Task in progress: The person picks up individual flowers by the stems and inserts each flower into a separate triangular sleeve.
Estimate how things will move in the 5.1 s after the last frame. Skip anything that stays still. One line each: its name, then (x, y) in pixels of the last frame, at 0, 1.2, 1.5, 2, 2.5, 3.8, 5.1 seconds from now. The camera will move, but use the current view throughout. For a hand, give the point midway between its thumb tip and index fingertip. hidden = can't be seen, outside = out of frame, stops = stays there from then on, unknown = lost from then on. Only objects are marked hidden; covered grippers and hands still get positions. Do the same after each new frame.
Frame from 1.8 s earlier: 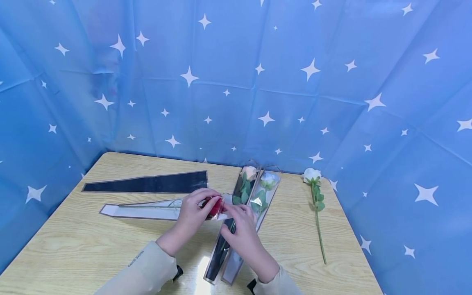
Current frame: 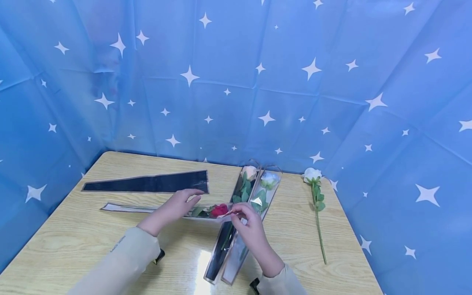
white triangular sleeve with red rose: (186, 214) (195, 198) (200, 193) (210, 191) (221, 174) (223, 191) (223, 213)
left hand: (208, 195) (205, 185) (209, 181) (214, 180) (210, 187) (217, 215) (216, 232)
right hand: (236, 215) (252, 199) (231, 204) (230, 192) (244, 167) (237, 179) (242, 196)

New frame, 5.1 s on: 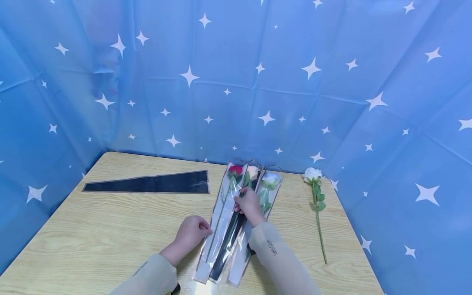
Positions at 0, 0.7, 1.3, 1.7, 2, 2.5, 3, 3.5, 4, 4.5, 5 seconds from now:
white triangular sleeve with red rose: (223, 213) (220, 212) (215, 221) stops
black triangular sleeve: (156, 184) (156, 184) (156, 184) (156, 184) (156, 188) (155, 191) (155, 192) (156, 193) (156, 194) (155, 196) (158, 200)
left hand: (216, 232) (209, 212) (193, 189) (194, 192) (194, 191) (194, 198) (193, 199) (193, 200) (195, 203) (195, 204) (203, 204)
right hand: (242, 196) (237, 187) (224, 181) (222, 180) (222, 181) (222, 186) (220, 189) (221, 190) (210, 193) (210, 196) (211, 200)

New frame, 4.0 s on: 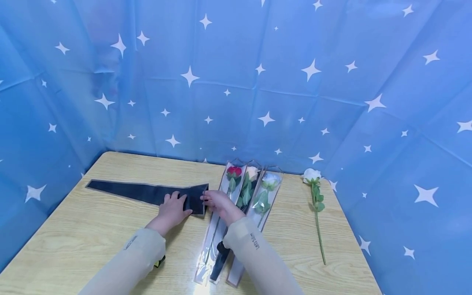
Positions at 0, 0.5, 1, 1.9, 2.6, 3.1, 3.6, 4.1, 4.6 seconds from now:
black triangular sleeve: (156, 194) (155, 196) (158, 200) (164, 212) (168, 215) (166, 216) (164, 216) stops
left hand: (194, 203) (195, 204) (202, 205) (218, 206) (219, 210) (218, 209) stops
right hand: (210, 193) (210, 196) (211, 201) (217, 205) (220, 209) (223, 212) (223, 213) (223, 213) (233, 209)

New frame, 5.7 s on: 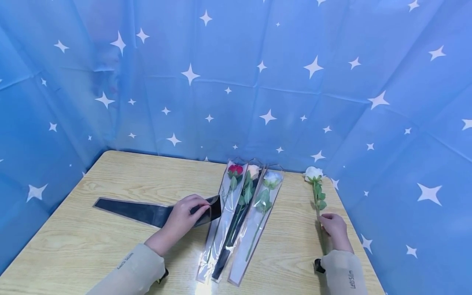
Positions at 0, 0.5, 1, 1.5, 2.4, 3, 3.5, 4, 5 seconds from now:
black triangular sleeve: (162, 216) (162, 216) (162, 215) (162, 215) (162, 216) (162, 215) (165, 216) (167, 217) (170, 206)
white rose with long stem: (318, 201) (317, 200) (318, 189) (315, 175) (329, 181) (297, 193) (283, 195) (271, 193) (269, 199)
right hand: (327, 218) (325, 220) (324, 208) (317, 194) (304, 188) (277, 196) (259, 199) (248, 201) (241, 202)

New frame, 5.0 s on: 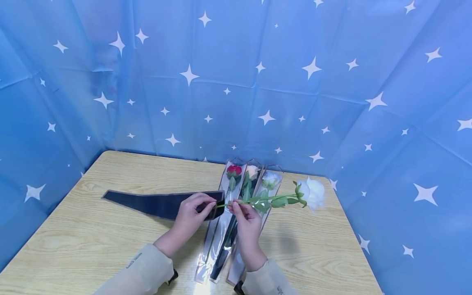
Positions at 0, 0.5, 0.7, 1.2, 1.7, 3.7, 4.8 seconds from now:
black triangular sleeve: (169, 206) (167, 209) (162, 216) (165, 213) (167, 215) (166, 215) (165, 220)
white rose with long stem: (267, 199) (258, 202) (258, 199) (256, 198) (249, 199) (242, 203) hidden
right hand: (240, 202) (234, 203) (234, 203) (234, 202) (229, 203) (242, 200) unknown

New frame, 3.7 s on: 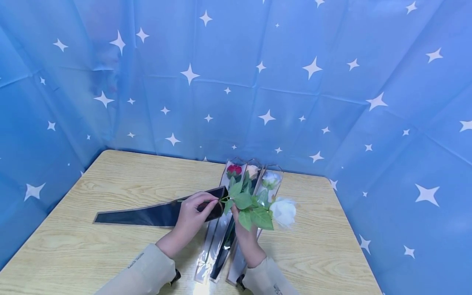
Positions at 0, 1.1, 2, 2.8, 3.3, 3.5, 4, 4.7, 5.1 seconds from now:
white rose with long stem: (242, 203) hidden (238, 197) (235, 197) (233, 201) stops

